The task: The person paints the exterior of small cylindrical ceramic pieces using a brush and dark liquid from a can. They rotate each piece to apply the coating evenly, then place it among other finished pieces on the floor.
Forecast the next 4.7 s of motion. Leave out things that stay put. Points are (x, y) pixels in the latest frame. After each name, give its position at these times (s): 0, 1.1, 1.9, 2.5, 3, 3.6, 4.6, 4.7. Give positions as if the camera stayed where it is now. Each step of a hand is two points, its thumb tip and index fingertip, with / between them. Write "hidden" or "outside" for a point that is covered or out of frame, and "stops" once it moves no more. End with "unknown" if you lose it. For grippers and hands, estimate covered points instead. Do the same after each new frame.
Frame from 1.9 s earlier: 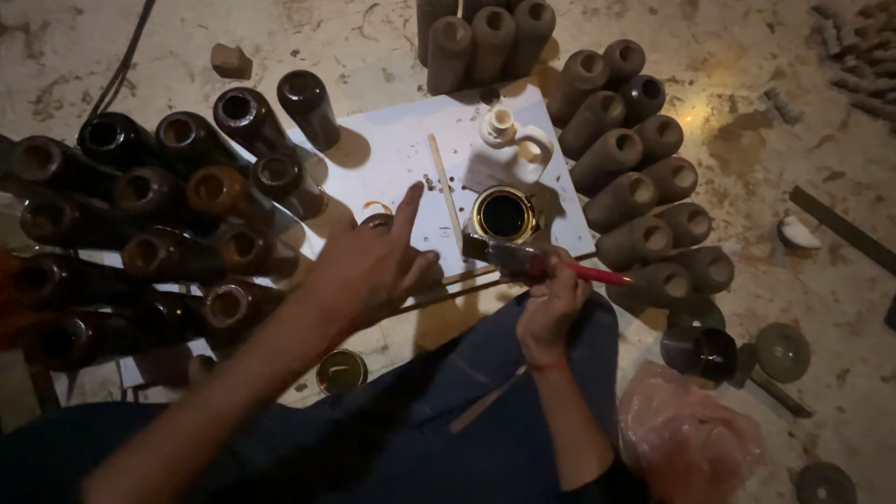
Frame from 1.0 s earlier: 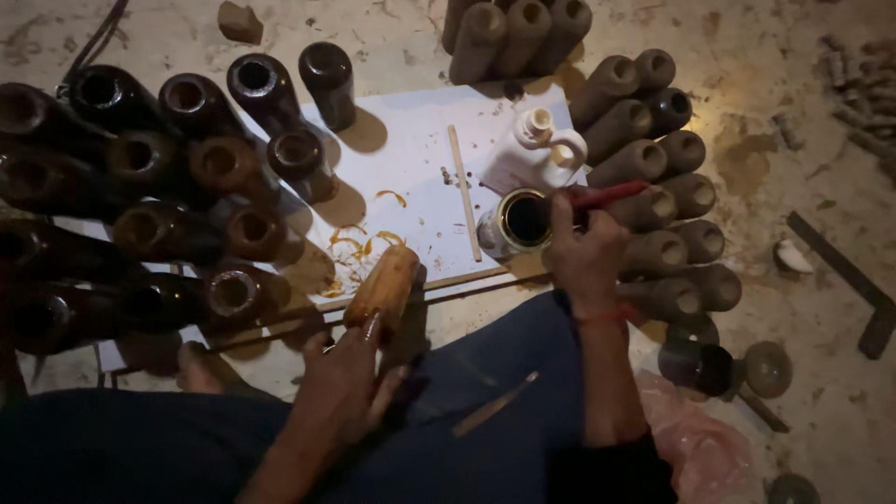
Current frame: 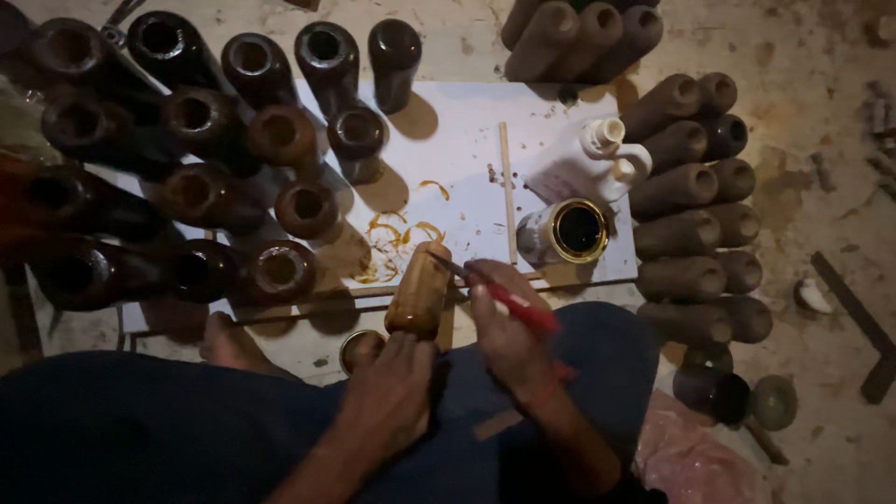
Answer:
red-handled paintbrush: (493, 290) (502, 354) (532, 313) (485, 291) (493, 283) (529, 287) (548, 291) (560, 283)
amber-brown cylindrical ceramic piece: (419, 291) (417, 288) (416, 285) (420, 289) (420, 290) (418, 287) (405, 274) (403, 268)
left hand: (416, 399)/(424, 360) (411, 404)/(422, 354) (403, 383)/(416, 353) (408, 385)/(420, 356) (407, 386)/(420, 355) (406, 383)/(415, 351) (399, 358)/(389, 319) (403, 338)/(380, 296)
right hand: (482, 291)/(475, 276) (484, 340)/(467, 328) (510, 306)/(492, 289) (476, 280)/(465, 271) (482, 277)/(473, 270) (503, 279)/(485, 272) (552, 288)/(543, 274) (560, 283)/(560, 266)

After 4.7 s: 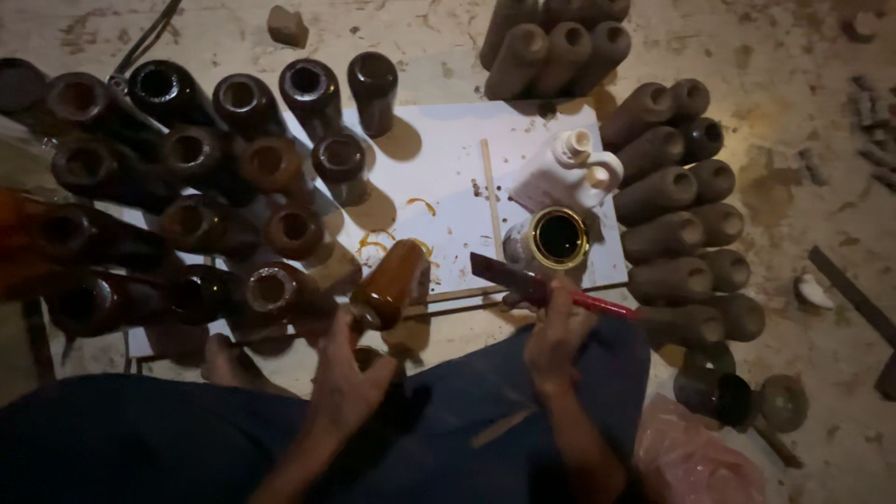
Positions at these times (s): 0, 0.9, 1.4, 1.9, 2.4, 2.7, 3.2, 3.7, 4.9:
red-handled paintbrush: (549, 291) (610, 269) (637, 228) (647, 231) (559, 269) (495, 293) (464, 307) (469, 353) (470, 271)
amber-brown cylindrical ceramic piece: (391, 284) (426, 267) (396, 290) (400, 302) (405, 307) (402, 305) (404, 305) (402, 305) (419, 307)
left hand: (392, 352)/(369, 312) (495, 267)/(442, 228) (420, 327)/(380, 261) (404, 395)/(410, 343) (408, 401)/(422, 358) (412, 413)/(421, 355) (407, 410)/(410, 375) (407, 414)/(408, 374) (416, 408)/(420, 387)
right hand: (549, 292)/(548, 274) (612, 265)/(599, 256) (612, 226)/(611, 229) (633, 222)/(622, 235) (556, 270)/(543, 276) (482, 295)/(475, 282) (457, 307)/(450, 293) (449, 339)/(443, 323) (444, 272)/(437, 265)

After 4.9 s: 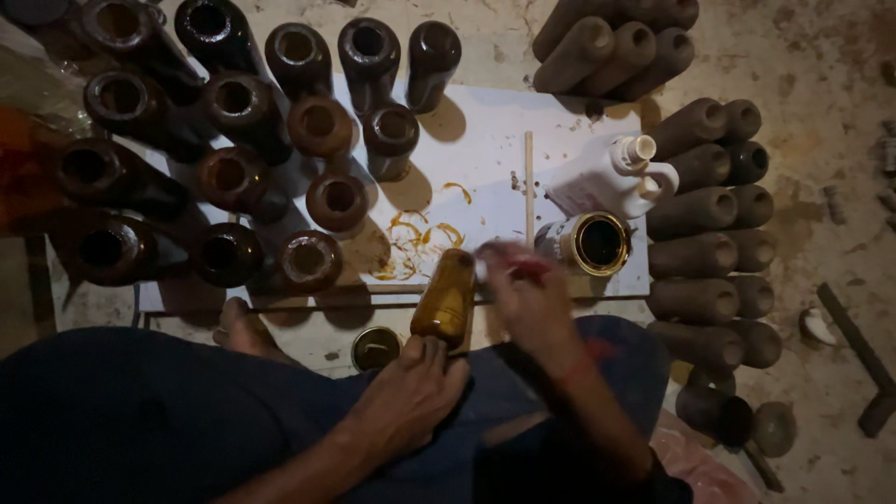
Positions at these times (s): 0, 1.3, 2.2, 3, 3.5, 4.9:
red-handled paintbrush: (512, 269) (516, 276) (524, 201) (527, 220) (524, 219) (498, 229)
amber-brown cylindrical ceramic piece: (445, 297) (444, 295) (441, 295) (436, 290) (429, 286) (402, 276)
left hand: (431, 399)/(439, 379) (428, 399)/(443, 376) (429, 397)/(443, 369) (430, 400)/(435, 358) (417, 383)/(418, 340) (340, 337)/(357, 316)
right hand: (486, 267)/(477, 258) (487, 289)/(476, 300) (510, 196)/(505, 210) (521, 214)/(506, 219) (512, 214)/(500, 224) (486, 224)/(468, 238)

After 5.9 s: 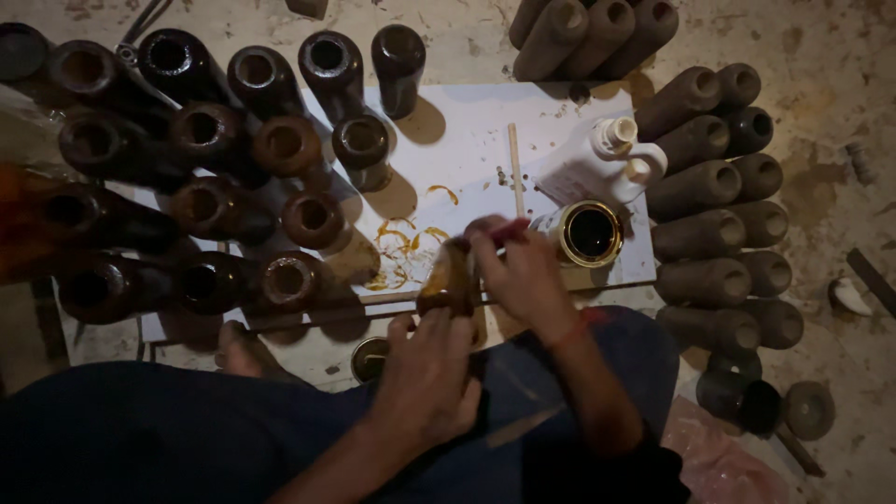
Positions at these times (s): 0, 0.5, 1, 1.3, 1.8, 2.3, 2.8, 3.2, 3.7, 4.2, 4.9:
red-handled paintbrush: (490, 238) (453, 216) (593, 256) (515, 260) (564, 259) (538, 262) (528, 298) (541, 320) (650, 261) stops
amber-brown cylindrical ceramic piece: (447, 284) (455, 288) (445, 262) (430, 247) (427, 235) (464, 225) (462, 229) (462, 229) (458, 212) (435, 157) (425, 139)
left hand: (471, 387)/(465, 338) (469, 381)/(476, 339) (474, 292)/(441, 251) (391, 220)/(407, 226) (395, 189)/(408, 193) (433, 168)/(434, 169) (307, 314)/(318, 294) (381, 303)/(349, 244) (487, 268)/(502, 186) (514, 147)/(460, 39) (477, 147)/(453, 57)
right hand: (478, 229)/(473, 227) (442, 219)/(460, 235) (584, 241)/(569, 223) (499, 254)/(496, 242) (561, 256)/(547, 237) (524, 250)/(527, 220) (515, 281)/(519, 255) (522, 308)/(518, 285) (651, 255)/(643, 233) stops

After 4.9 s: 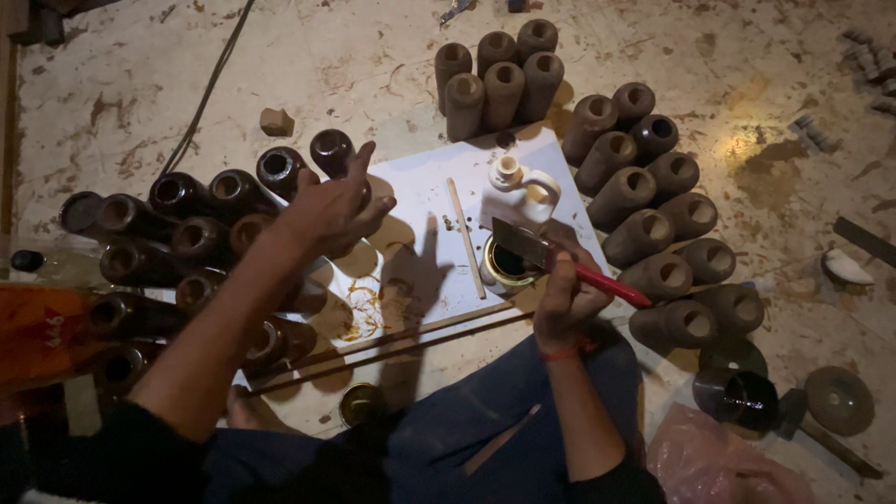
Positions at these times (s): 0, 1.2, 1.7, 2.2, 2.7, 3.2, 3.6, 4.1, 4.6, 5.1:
red-handled paintbrush: (567, 263) (552, 268) (546, 272) (543, 276) (597, 241) (573, 234) (626, 243) (464, 291) (455, 380) (486, 300)
gray-brown cylindrical ceramic piece: (463, 105) (463, 105) (463, 105) (463, 105) (445, 96) (322, 344) (378, 353) (393, 344) (387, 335) (391, 336)
left hand: (392, 204)/(363, 142) (396, 179)/(364, 131) (388, 175)/(366, 133) (476, 119)/(456, 54) (477, 96)/(435, 60) (277, 327)/(308, 310) (365, 354)/(372, 329) (406, 372)/(383, 319) (410, 353)/(356, 308) (411, 361)/(362, 311)
right hand: (564, 258)/(553, 241) (549, 262)/(539, 249) (543, 264)/(533, 256) (540, 270)/(532, 257) (574, 237)/(579, 233) (541, 231)/(554, 234) (615, 229)/(611, 235) (457, 289)/(445, 284) (416, 344)/(415, 331) (468, 305)/(467, 298)

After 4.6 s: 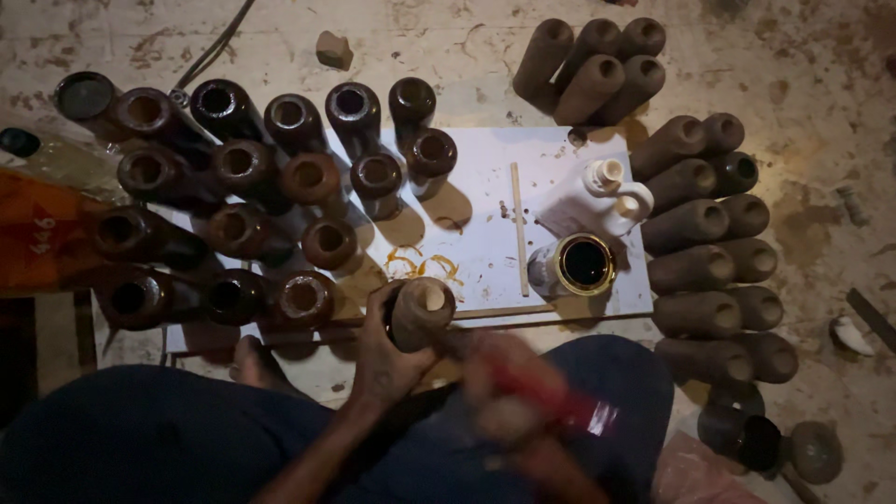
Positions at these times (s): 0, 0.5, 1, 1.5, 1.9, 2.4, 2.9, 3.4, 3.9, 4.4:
red-handled paintbrush: (521, 385) (552, 306) (522, 306) (518, 395) (534, 394) (512, 384) (530, 382) (507, 386) (671, 280) (683, 275)
gray-brown cylindrical ceramic piece: (420, 314) (425, 315) (425, 316) (434, 322) (439, 326) (444, 336) (442, 336) (442, 337) (437, 329) (440, 325)
left hand: (454, 340)/(402, 281) (455, 349)/(408, 285) (456, 352)/(412, 286) (452, 357)/(427, 291) (448, 370)/(438, 308) (450, 373)/(440, 302) (442, 370)/(442, 304) (445, 370)/(442, 304) (459, 359)/(436, 308) (450, 357)/(430, 302)
right hand: (484, 339)/(481, 324) (533, 306)/(531, 298) (516, 309)/(511, 304) (476, 388)/(473, 364) (486, 392)/(482, 365) (485, 380)/(479, 363) (486, 375)/(484, 353) (492, 391)/(481, 376) (657, 263)/(651, 261) (664, 257)/(653, 279)

